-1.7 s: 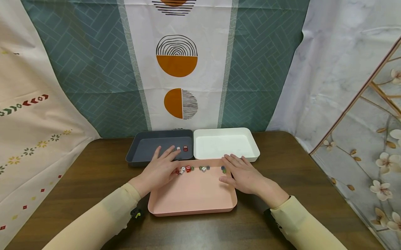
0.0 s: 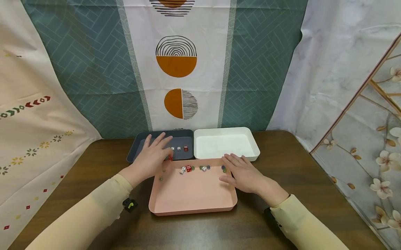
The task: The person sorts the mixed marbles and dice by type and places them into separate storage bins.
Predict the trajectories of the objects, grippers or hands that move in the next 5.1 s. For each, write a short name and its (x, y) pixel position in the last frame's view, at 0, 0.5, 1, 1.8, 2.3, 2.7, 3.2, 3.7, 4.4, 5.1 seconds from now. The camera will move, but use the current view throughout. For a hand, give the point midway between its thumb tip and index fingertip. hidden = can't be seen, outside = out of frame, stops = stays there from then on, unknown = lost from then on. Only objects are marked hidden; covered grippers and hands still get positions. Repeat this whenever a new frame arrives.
small red die: (170, 158) (166, 152) (162, 149) (163, 147) (164, 147) (165, 148) (166, 148) (166, 148) hidden hidden
left hand: (167, 162) (163, 156) (159, 152) (160, 150) (161, 150) (162, 149) (163, 150) stops

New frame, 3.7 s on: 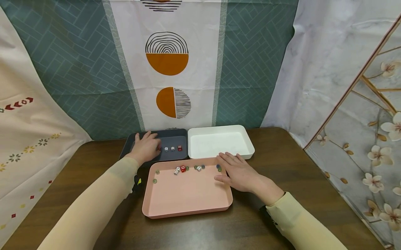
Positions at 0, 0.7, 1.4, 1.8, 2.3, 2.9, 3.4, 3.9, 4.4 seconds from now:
left hand: (156, 151) (156, 149) (158, 150) (160, 154) (167, 160) (171, 167) (173, 169) (173, 171) (176, 171)

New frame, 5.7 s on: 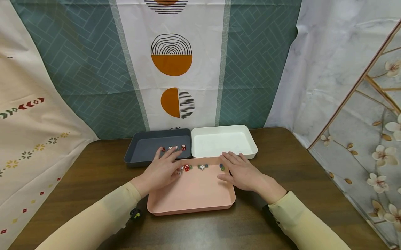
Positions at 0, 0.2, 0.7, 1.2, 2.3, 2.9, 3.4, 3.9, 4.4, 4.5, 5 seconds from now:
white die: (178, 171) (178, 171) (173, 165) (167, 158) (158, 149) (157, 148) (157, 148) (157, 149) hidden hidden hidden
left hand: (178, 173) (177, 173) (171, 169) (164, 161) (154, 150) (154, 150) (154, 150) (155, 150) (155, 148) stops

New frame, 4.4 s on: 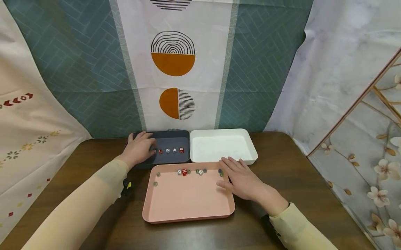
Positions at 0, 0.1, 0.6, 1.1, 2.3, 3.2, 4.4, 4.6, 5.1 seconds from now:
white die: (179, 172) (179, 172) (179, 172) (179, 172) (179, 172) (179, 172) (176, 174) (174, 172) (168, 169)
left hand: (152, 150) (152, 150) (154, 149) (159, 154) (174, 173) (179, 173) (174, 179) (173, 177) (165, 173)

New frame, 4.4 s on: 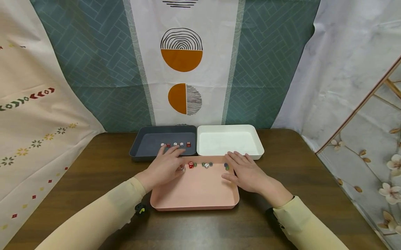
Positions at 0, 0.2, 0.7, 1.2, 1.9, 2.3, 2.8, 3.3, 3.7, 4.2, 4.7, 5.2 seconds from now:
white die: (182, 167) (181, 165) (176, 161) (169, 155) (163, 148) (159, 146) stops
left hand: (180, 171) (179, 169) (172, 165) (166, 159) (158, 149) (156, 146) (153, 145) (153, 145) (154, 145) (155, 146) stops

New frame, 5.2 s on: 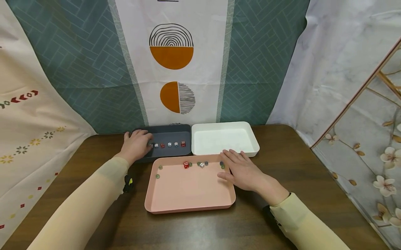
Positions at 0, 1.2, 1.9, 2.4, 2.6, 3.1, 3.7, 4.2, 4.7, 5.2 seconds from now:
left hand: (149, 143) (161, 147) (170, 155) (178, 162) (180, 164) (183, 166) (184, 165) (182, 166) stops

